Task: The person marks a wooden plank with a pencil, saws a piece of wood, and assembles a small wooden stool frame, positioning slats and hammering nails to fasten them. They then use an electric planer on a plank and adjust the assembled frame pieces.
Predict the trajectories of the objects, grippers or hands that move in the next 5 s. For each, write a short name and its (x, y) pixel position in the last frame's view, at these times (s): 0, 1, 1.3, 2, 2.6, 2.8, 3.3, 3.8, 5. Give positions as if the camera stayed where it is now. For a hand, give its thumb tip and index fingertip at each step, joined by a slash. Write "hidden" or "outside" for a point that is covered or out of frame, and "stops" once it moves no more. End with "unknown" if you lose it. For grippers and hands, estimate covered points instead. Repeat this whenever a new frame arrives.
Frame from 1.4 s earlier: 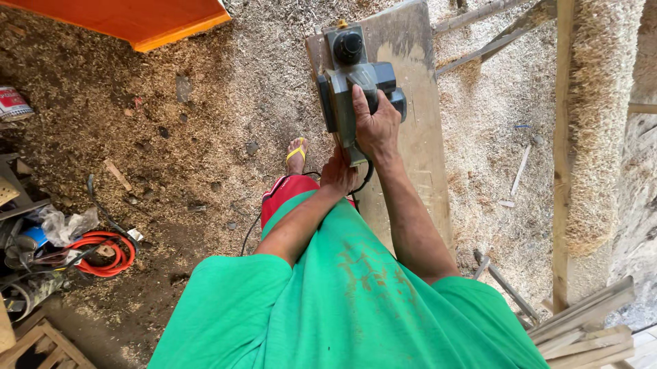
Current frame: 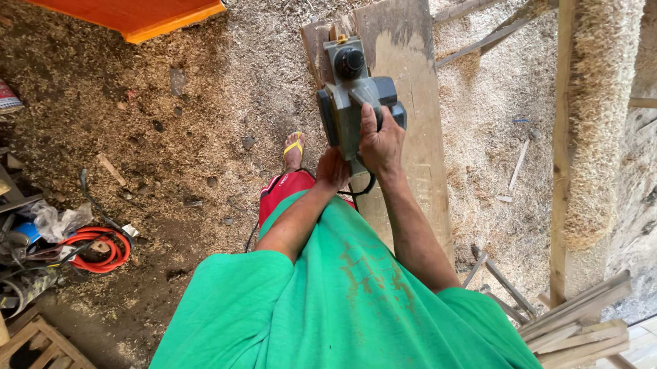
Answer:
grey electric planer: (356, 103) (374, 79) (410, 118) (374, 112) (374, 114) (378, 113) (370, 119) (370, 119) hidden
pale wooden slat: hidden (341, 92) (336, 88) (330, 42) (333, 46) (356, 65) (472, 216) outside (314, 360)
left hand: (349, 162)/(350, 152) (358, 155)/(335, 120) (349, 154)/(330, 118) (341, 68)/(343, 87) (345, 65)/(344, 79) (367, 103)/(361, 96) (398, 231)/(420, 217) (353, 366)/outside (325, 358)/(328, 353)
right hand: (366, 106)/(366, 120) (393, 66)/(388, 84) (416, 106)/(411, 123) (372, 110)/(381, 110) (369, 111)/(379, 111) (382, 108)/(394, 101) (418, 240)/(461, 247) outside outside

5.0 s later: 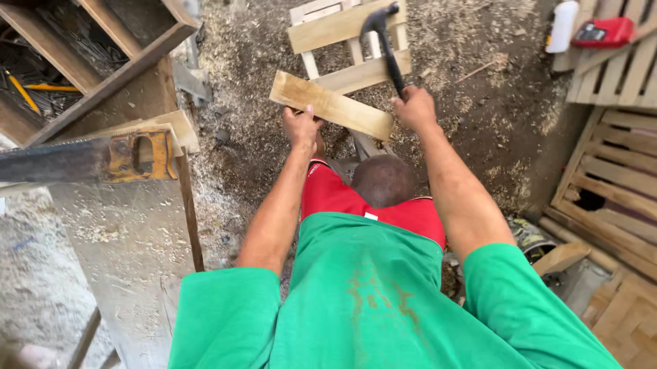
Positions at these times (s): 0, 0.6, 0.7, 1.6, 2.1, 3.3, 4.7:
pale wooden slat: (331, 106) (336, 91) (343, 85) (349, 62) (352, 58) stops
black claw hammer: (386, 46) (387, 48) (393, 36) (369, 18) (385, 17) stops
left hand: (311, 105)/(304, 102) (316, 95)/(309, 93) (321, 93)/(314, 90) (327, 78)/(287, 78) (327, 73)/(295, 72) (312, 82)/(304, 70) (311, 80)/(307, 78)
right hand: (392, 100)/(403, 94) (383, 52)/(387, 42) (397, 47)/(396, 37) (390, 9)/outside (401, 55)/(408, 31) (404, 59)/(409, 46) (404, 68)/(408, 46)

